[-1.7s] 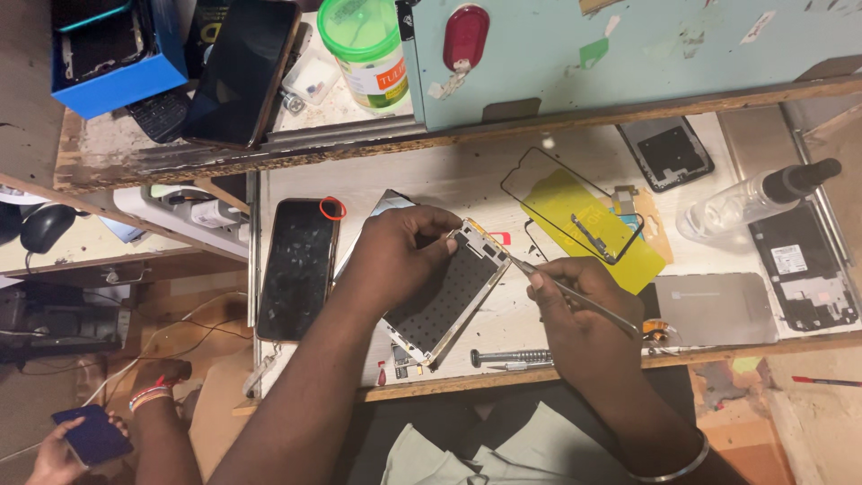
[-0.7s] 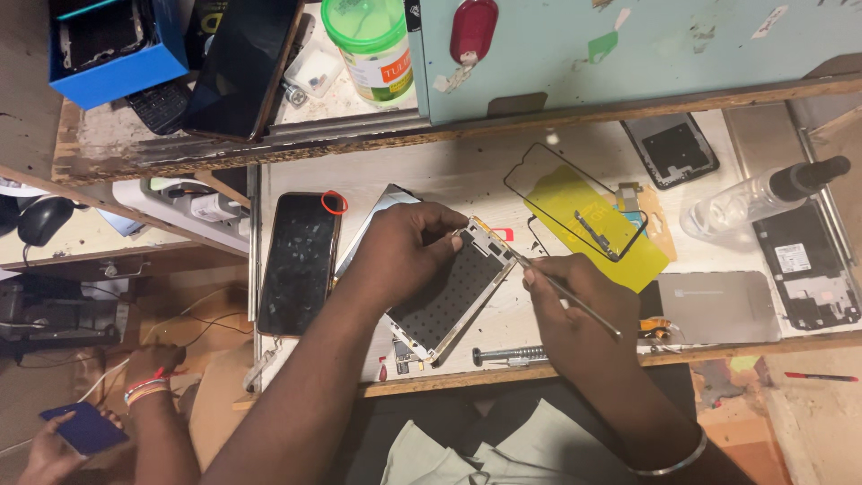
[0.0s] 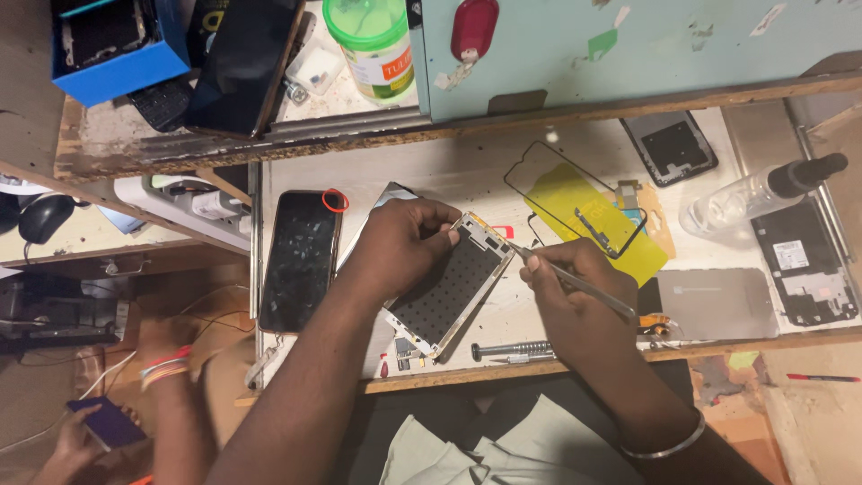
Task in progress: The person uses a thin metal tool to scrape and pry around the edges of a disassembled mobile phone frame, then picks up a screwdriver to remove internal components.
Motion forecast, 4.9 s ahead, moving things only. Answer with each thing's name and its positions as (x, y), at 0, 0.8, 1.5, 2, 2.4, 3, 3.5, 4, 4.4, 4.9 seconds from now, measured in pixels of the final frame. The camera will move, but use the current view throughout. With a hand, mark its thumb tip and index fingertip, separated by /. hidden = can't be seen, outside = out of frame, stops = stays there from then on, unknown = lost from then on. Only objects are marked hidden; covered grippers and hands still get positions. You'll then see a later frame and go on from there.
phone frame with dotted black panel: (447, 287) (447, 288) (448, 287) (449, 289) (446, 290) (451, 291) (447, 293) (444, 294) (452, 313) (452, 313)
thin flat metal tool: (572, 280) (553, 296) (553, 299) (560, 307) (544, 290) (573, 266) (564, 271) (563, 280) (568, 274) (572, 279)
left hand: (457, 236)/(459, 221) (456, 239)/(462, 223) (456, 237)/(460, 222) (460, 238)/(462, 222) (458, 240)/(463, 226) (461, 238)/(464, 226) (459, 243)/(467, 225) (463, 248)/(471, 231) (475, 267)/(480, 255) (475, 263)/(478, 253)
right hand: (532, 259)/(541, 259) (518, 274)/(522, 263) (514, 278)/(518, 264) (515, 283)/(521, 269) (501, 271)/(508, 260) (522, 253)/(533, 251) (513, 257)/(522, 250) (511, 266)/(515, 255) (518, 261)/(528, 253) (519, 264)/(533, 261)

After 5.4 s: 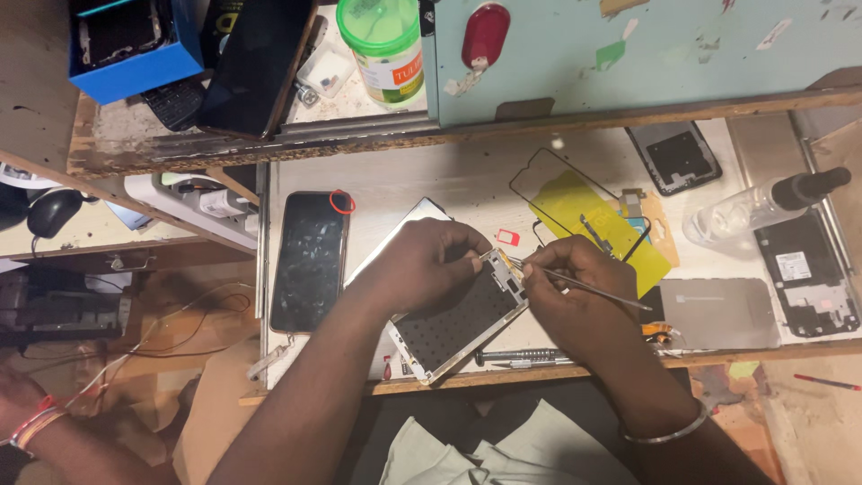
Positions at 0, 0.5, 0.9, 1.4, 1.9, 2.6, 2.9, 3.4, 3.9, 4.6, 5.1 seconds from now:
thin flat metal tool: (582, 284) (579, 279) (574, 276) (578, 273) (562, 272) (557, 278) (558, 280) (562, 286) (592, 314) (568, 210) (568, 210)
right hand: (527, 269)/(538, 265) (527, 266)/(539, 259) (526, 265)/(531, 259) (524, 260)/(530, 253) (513, 259)/(514, 246) (510, 258)/(513, 249) (510, 258)/(514, 252) (516, 266)/(518, 260) (544, 288)/(548, 280) (522, 364)/(527, 338) (540, 359)/(547, 351)

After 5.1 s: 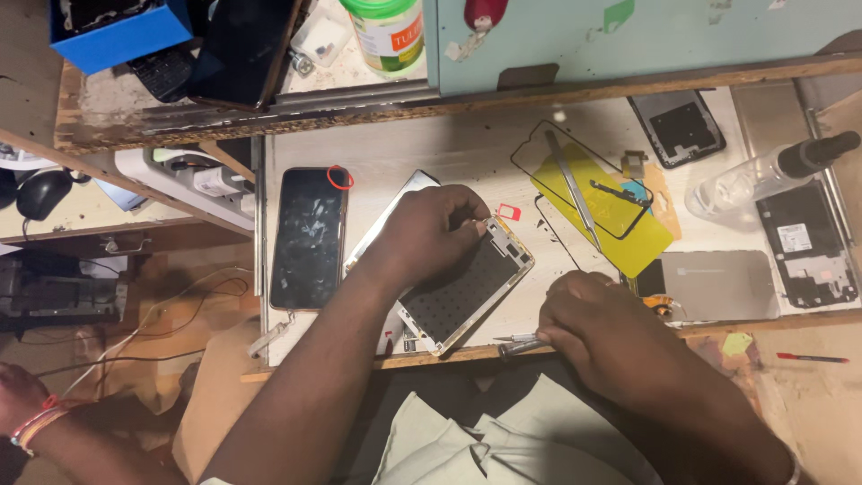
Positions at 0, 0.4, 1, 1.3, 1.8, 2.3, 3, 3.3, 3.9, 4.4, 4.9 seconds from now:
silver precision screwdriver: (536, 344) (535, 342) (571, 299) (552, 304) (533, 293) (531, 293) (537, 295) (536, 292) (533, 287) (532, 286) (526, 281)
right hand: (542, 337)/(549, 330) (545, 352)/(546, 333) (550, 287)/(565, 271) (533, 298)/(546, 284) (517, 280)/(527, 280) (516, 281)/(524, 281) (521, 287)/(529, 278) (518, 283)/(528, 271) (513, 273)/(521, 268) stops

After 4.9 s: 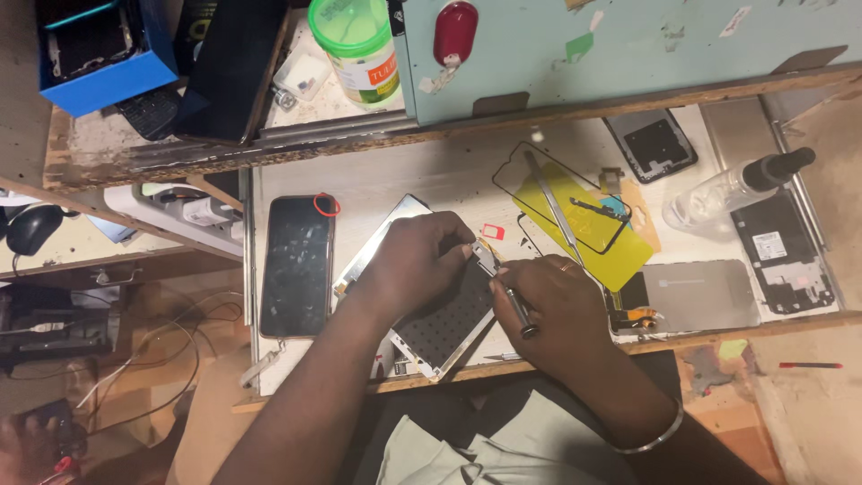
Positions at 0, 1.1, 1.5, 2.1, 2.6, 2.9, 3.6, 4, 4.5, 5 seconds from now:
silver precision screwdriver: (512, 296) (517, 296) (521, 296) (519, 290) (514, 284) (523, 283) stops
right hand: (495, 289)/(502, 283) (497, 286)/(507, 277) (502, 286)/(509, 278) (502, 281)/(508, 273) (496, 278)/(503, 267) (501, 278)/(507, 264) (501, 278)/(510, 264) (502, 281)/(509, 264) (503, 281)/(507, 267) (501, 277)/(506, 260)

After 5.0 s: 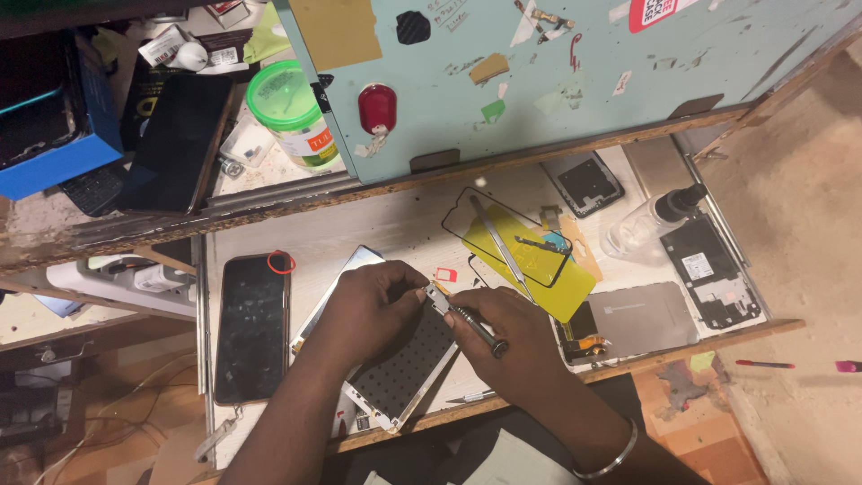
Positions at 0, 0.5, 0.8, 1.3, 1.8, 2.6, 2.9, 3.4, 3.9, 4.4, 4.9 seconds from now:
left hand: (421, 295)/(421, 286) (422, 294)/(421, 286) (422, 293)/(421, 288) (422, 293)/(420, 290) (421, 295)/(420, 293) (422, 295)/(418, 293) (422, 295)/(420, 292) (163, 328)/(142, 317) (168, 325)/(123, 315) (172, 326)/(75, 318) (435, 356)/(401, 297)

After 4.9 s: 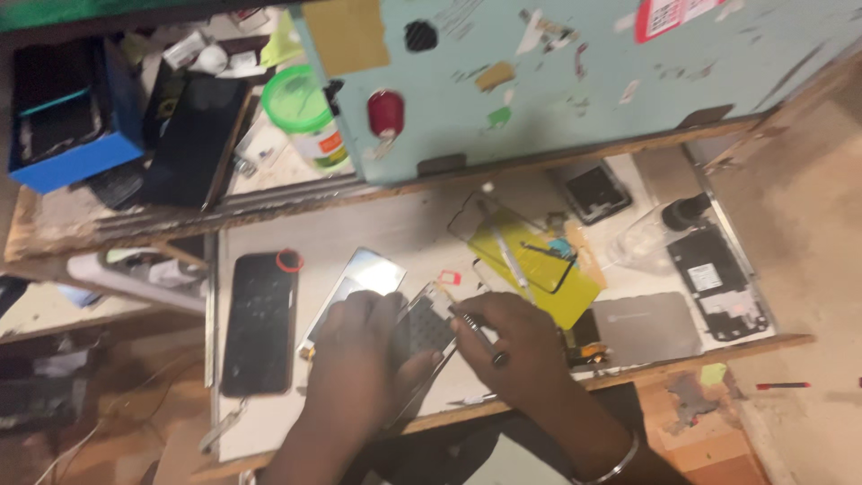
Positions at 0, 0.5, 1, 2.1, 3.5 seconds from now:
phone frame with dotted black panel: (409, 349) (408, 347) (409, 345) (399, 338) (399, 300)
silver precision screwdriver: (478, 333) (478, 332) (479, 331) (479, 330) (511, 319)
left hand: (435, 356)/(404, 296) (448, 374)/(408, 316) (444, 373)/(411, 314) (423, 326)/(409, 296) (359, 243)/(348, 234)
right hand: (460, 324)/(461, 308) (458, 327)/(459, 310) (459, 324)/(461, 310) (459, 326)/(462, 304) (480, 305)/(471, 294)

